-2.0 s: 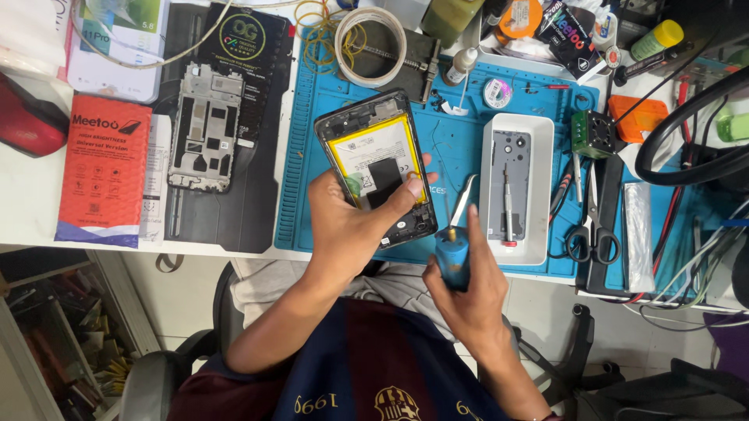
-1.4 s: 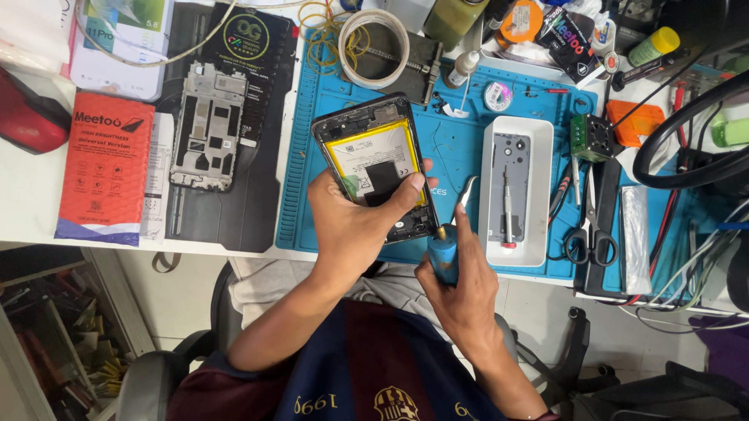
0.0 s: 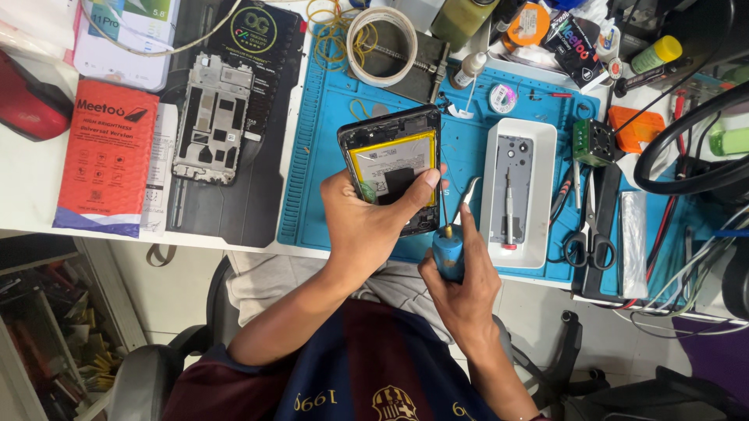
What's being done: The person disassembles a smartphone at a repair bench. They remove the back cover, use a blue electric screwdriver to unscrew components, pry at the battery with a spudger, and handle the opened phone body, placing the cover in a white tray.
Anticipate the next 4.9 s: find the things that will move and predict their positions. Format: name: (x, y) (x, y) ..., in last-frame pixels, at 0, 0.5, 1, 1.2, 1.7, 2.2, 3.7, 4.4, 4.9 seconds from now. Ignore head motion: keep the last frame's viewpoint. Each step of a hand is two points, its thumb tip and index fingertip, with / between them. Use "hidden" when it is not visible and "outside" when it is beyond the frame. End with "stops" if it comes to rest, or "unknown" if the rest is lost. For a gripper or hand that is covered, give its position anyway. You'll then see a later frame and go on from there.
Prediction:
opened smartphone with yellow-edged battery: (394, 172) (399, 178) (398, 183) (402, 178) (393, 182) (394, 190) (391, 203) (396, 215) (388, 219)
blue electric screwdriver: (448, 251) (451, 250) (455, 246) (469, 247) (452, 250) (451, 252) (457, 243) (474, 242) (493, 237)
left hand: (432, 174)/(432, 158) (435, 181)/(431, 168) (432, 180)/(432, 170) (425, 176)/(432, 162) (423, 164)/(426, 150) (423, 166)/(425, 154) (424, 176)/(428, 166) (432, 186)/(434, 181) (423, 195)/(427, 187)
right hand: (432, 253)/(468, 205) (434, 251)/(470, 202) (438, 247)/(479, 197) (442, 249)/(495, 196) (438, 252)/(462, 203) (438, 256)/(463, 203) (437, 250)/(467, 192) (456, 253)/(482, 190) (476, 253)/(496, 186)

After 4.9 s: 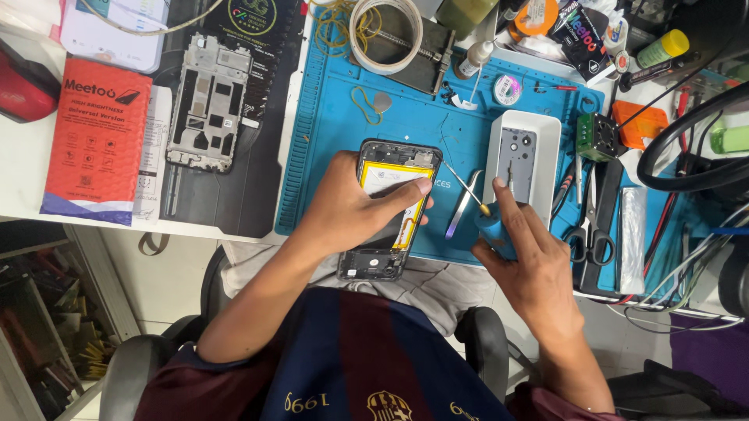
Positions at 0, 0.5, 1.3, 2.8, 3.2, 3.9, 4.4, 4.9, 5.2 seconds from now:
opened smartphone with yellow-edged battery: (390, 210) (385, 205) (394, 203) (364, 215) (364, 215) (357, 222) (356, 229) stops
blue electric screwdriver: (495, 230) (486, 230) (450, 244) (491, 220) (496, 230) (484, 239) (473, 238) (463, 237) (474, 235)
left hand: (426, 186)/(431, 179) (420, 180)/(425, 174) (434, 179)/(430, 169) (416, 199)/(415, 189) (413, 197)/(414, 191) (411, 210)/(400, 199) (414, 212)/(400, 201) (418, 218)/(408, 196) (411, 225)/(398, 199)
right hand: (476, 247)/(500, 179) (465, 244)/(491, 179) (429, 247)/(464, 193) (474, 235)/(482, 177) (475, 241)/(487, 185) (465, 248)/(475, 197) (456, 249)/(465, 196) (445, 251)/(453, 195) (449, 243)/(469, 185)

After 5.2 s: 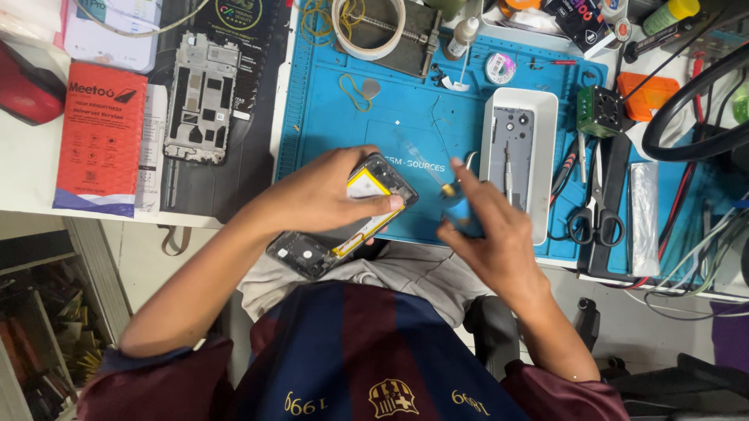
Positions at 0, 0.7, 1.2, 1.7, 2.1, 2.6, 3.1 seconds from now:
opened smartphone with yellow-edged battery: (344, 218) (369, 183) stops
blue electric screwdriver: (465, 214) (512, 261) (510, 266) (498, 264) (520, 321) (650, 410) hidden
left hand: (398, 205)/(388, 181) (409, 207)/(417, 163) (407, 209)/(414, 163) (413, 219)/(426, 192) (403, 274)/(410, 258) (427, 201)/(436, 186) (367, 128)/(363, 143)
right hand: (442, 224)/(456, 161) (496, 250)/(499, 205) (488, 266)/(493, 231) (476, 279)/(474, 230) (502, 343)/(491, 283) outside/(622, 371) outside

